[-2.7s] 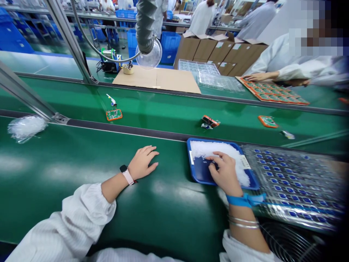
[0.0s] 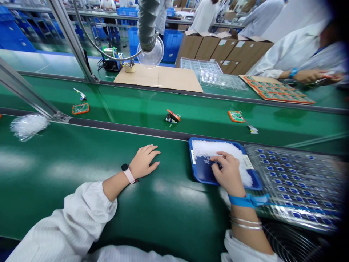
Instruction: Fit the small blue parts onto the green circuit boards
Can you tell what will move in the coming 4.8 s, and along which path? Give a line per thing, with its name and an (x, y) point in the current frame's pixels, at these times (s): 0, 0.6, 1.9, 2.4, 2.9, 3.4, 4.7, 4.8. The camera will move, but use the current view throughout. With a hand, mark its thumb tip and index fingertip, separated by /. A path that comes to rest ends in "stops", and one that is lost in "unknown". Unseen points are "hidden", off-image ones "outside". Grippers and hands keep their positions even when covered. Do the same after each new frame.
green circuit board in orange housing: (173, 116) (173, 116) (146, 111) (154, 119) (164, 175) (162, 182) stops
left hand: (159, 162)/(160, 154) (158, 162)/(160, 153) (155, 114)/(150, 120) (152, 123)/(154, 125) (162, 176)/(162, 162) (167, 171)/(167, 173) (165, 174)/(165, 177) (165, 174)/(165, 177)
right hand: (215, 163)/(210, 160) (215, 162)/(209, 159) (215, 159)/(215, 161) (215, 160)/(214, 162) (214, 160)/(213, 162) (169, 171)/(168, 174) (169, 174)/(169, 179) (170, 173)/(170, 179)

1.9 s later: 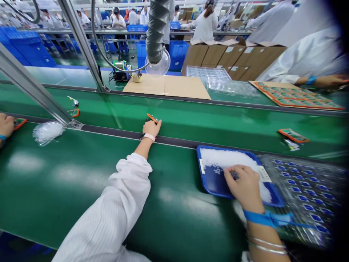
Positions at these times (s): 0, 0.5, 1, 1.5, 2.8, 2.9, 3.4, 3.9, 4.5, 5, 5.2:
green circuit board in orange housing: (153, 119) (163, 127) (172, 186) (168, 193) (168, 194) (168, 194) (171, 189) (169, 191) (167, 193) (170, 195) (177, 195)
left hand: (162, 121)/(157, 128) (159, 131)/(161, 132) (169, 186)/(169, 171) (174, 180)/(174, 183) (172, 183)/(172, 187) (172, 183)/(172, 186) (172, 184)/(171, 182) (173, 183)/(174, 182) (174, 184)/(174, 187) (175, 202)/(174, 180) (173, 201)/(178, 175)
right hand: (226, 169)/(226, 172) (226, 170)/(225, 172) (225, 170)/(224, 173) (176, 180)/(176, 183) (176, 183)/(177, 189) (177, 183)/(177, 189) (224, 174)/(225, 178) (203, 177)/(202, 180) (178, 184)/(178, 188) (196, 176)/(195, 179) (226, 171)/(221, 167)

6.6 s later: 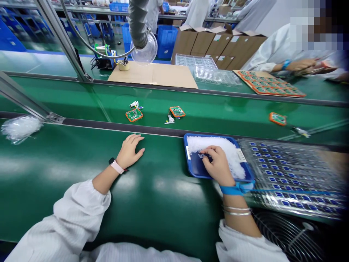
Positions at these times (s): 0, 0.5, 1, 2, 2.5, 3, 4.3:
green circuit board in orange housing: (177, 111) (177, 111) (177, 111) (177, 111) (177, 111) (137, 106) (156, 151)
left hand: (144, 148)/(145, 138) (144, 151)/(145, 141) (144, 151)/(145, 142) (144, 151)/(146, 142) (145, 143)/(146, 135) (144, 111)/(136, 106) (154, 157)/(154, 148)

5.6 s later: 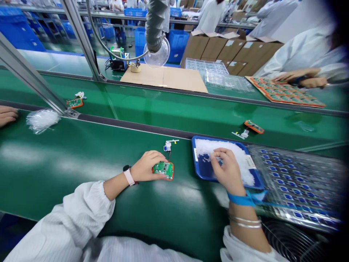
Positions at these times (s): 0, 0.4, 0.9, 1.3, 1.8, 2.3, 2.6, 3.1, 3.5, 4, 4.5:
left hand: (167, 175)/(168, 163) (169, 164)/(168, 166) (163, 163)/(164, 166) (166, 164)/(166, 167) (162, 164)/(164, 168) (166, 167)/(167, 169) (166, 168)/(167, 169) (164, 167)/(164, 170) (169, 187)/(168, 166) (168, 185)/(169, 164) (170, 165)/(170, 167)
right hand: (208, 157)/(207, 159) (171, 164)/(170, 166) (169, 164)/(169, 168) (169, 164)/(168, 167) (169, 166)/(170, 170) (169, 166)/(168, 170) (169, 167)/(168, 171) (168, 167)/(168, 172) (209, 156)/(208, 160) (214, 160)/(214, 163) (171, 165)/(170, 168)

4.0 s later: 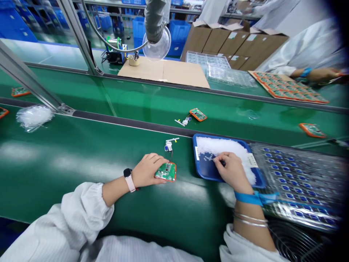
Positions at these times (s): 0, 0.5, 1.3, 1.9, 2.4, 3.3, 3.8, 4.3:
green circuit board in orange housing: (166, 171) (163, 174) (166, 172) (152, 96) (59, 95) stops
green circuit board in orange housing: (198, 114) (198, 114) (198, 114) (198, 114) (198, 114) (185, 131) (183, 154) (177, 171)
left hand: (168, 185)/(169, 163) (170, 164)/(171, 167) (169, 179)/(169, 163) (149, 107)/(140, 95) (150, 109)/(147, 100) (175, 143)/(185, 126) (173, 164)/(173, 146) (164, 178)/(169, 159)
right hand: (215, 159)/(215, 162) (171, 164)/(170, 168) (182, 161)/(181, 164) (209, 157)/(205, 155) (210, 158)/(204, 157) (208, 158)/(204, 154) stops

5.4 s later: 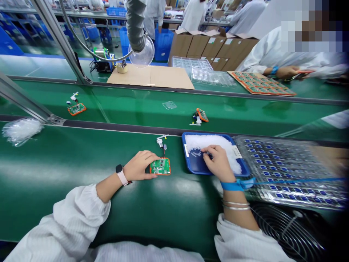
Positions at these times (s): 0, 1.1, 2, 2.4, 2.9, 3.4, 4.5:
green circuit board in orange housing: (160, 167) (158, 168) (153, 173) stops
left hand: (159, 178)/(162, 160) (158, 180)/(162, 161) (165, 164)/(166, 166) (162, 164)/(162, 166) (161, 165)/(162, 163) (162, 165)/(162, 163) (163, 177)/(163, 162)
right hand: (205, 154)/(201, 152) (203, 154)/(203, 155) (166, 163)/(165, 167) (165, 163)/(165, 168) (190, 153)/(190, 156) (203, 153)/(204, 156) (172, 160)/(171, 164)

